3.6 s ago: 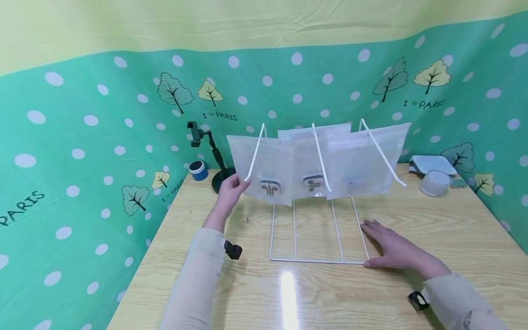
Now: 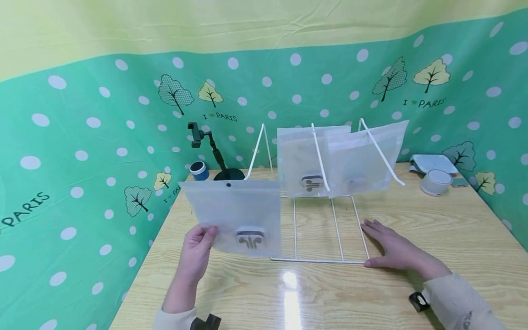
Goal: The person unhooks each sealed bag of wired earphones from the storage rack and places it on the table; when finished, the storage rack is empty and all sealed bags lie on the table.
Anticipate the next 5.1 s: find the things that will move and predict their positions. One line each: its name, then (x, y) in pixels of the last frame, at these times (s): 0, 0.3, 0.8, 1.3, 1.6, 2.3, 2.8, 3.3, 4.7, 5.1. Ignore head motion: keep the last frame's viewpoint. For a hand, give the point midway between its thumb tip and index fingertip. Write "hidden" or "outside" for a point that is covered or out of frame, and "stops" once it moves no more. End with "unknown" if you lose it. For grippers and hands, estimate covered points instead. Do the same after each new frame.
sealed bag of earphones: hidden (209, 213) (214, 212) (240, 223) (243, 225) (246, 229) stops
left hand: (212, 232) (187, 234) (186, 229) (214, 226) (219, 225) (221, 228) (217, 221) (264, 195) (289, 181) (287, 181)

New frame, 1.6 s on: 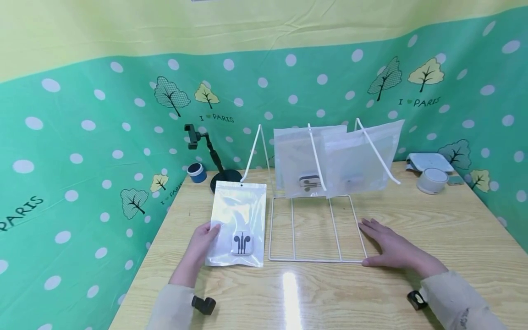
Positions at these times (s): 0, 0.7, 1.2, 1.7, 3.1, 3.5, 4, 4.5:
sealed bag of earphones: (306, 166) (306, 166) (306, 166) (306, 166) (306, 168) (309, 174) (316, 189) (316, 200)
left hand: (216, 227) (219, 230) (215, 223) (262, 196) (286, 181) (285, 181) (285, 196) (286, 210)

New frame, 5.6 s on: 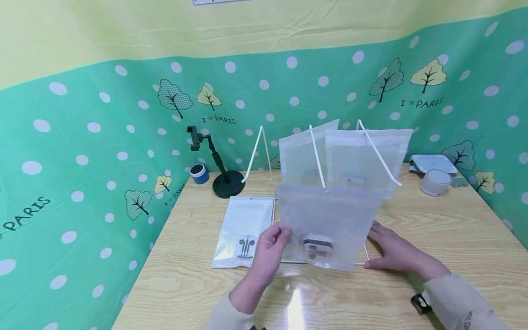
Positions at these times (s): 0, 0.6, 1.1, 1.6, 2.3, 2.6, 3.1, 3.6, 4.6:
sealed bag of earphones: (325, 227) (289, 221) (222, 201) (171, 196) (180, 222) (184, 231) (191, 233) (195, 233) (190, 235)
left hand: (289, 232) (256, 225) (198, 212) (149, 210) (152, 223) (157, 230) (166, 232) (168, 234) (222, 216)

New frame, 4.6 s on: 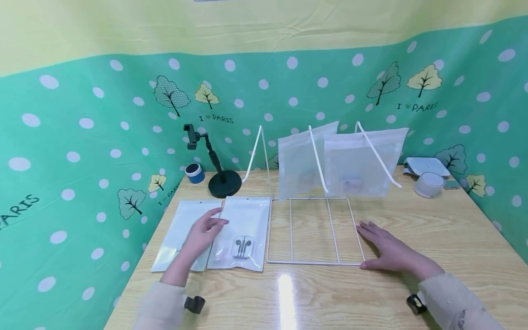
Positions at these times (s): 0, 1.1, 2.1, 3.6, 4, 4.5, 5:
sealed bag with white earphone case: (362, 164) (362, 164) (362, 164) (363, 168) (365, 173) (371, 184) (377, 196)
left hand: (219, 216) (270, 246) (271, 247) unknown

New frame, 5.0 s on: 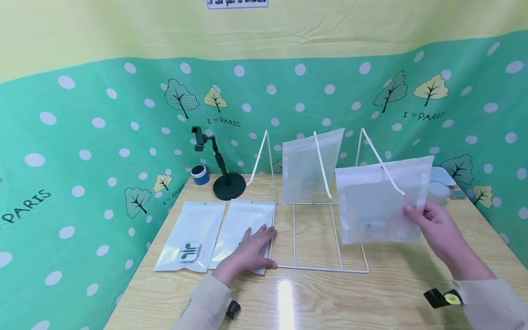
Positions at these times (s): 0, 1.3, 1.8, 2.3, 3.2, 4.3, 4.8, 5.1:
sealed bag with white earphone case: (382, 202) (399, 225) (416, 228) (469, 216) (441, 221) hidden hidden hidden
right hand: (402, 205) (422, 230) (441, 237) (492, 219) (461, 232) unknown

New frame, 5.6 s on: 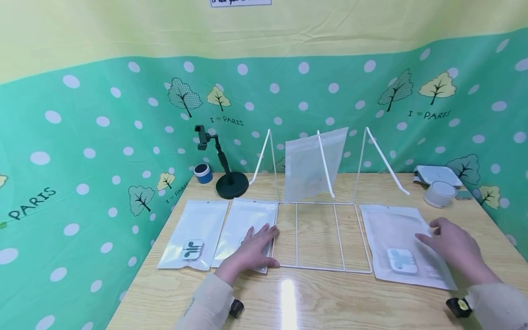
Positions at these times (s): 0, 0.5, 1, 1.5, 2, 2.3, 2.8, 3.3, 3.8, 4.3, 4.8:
sealed frosted bag of earphones: (314, 166) (314, 166) (314, 166) (314, 166) (314, 167) (317, 165) (318, 168) (318, 175) (319, 186) (326, 200) (332, 219)
right hand: (426, 233) (373, 201) (345, 178) (339, 169) (338, 170) (337, 174) (336, 176) (338, 181) (341, 189) (350, 202) (360, 216)

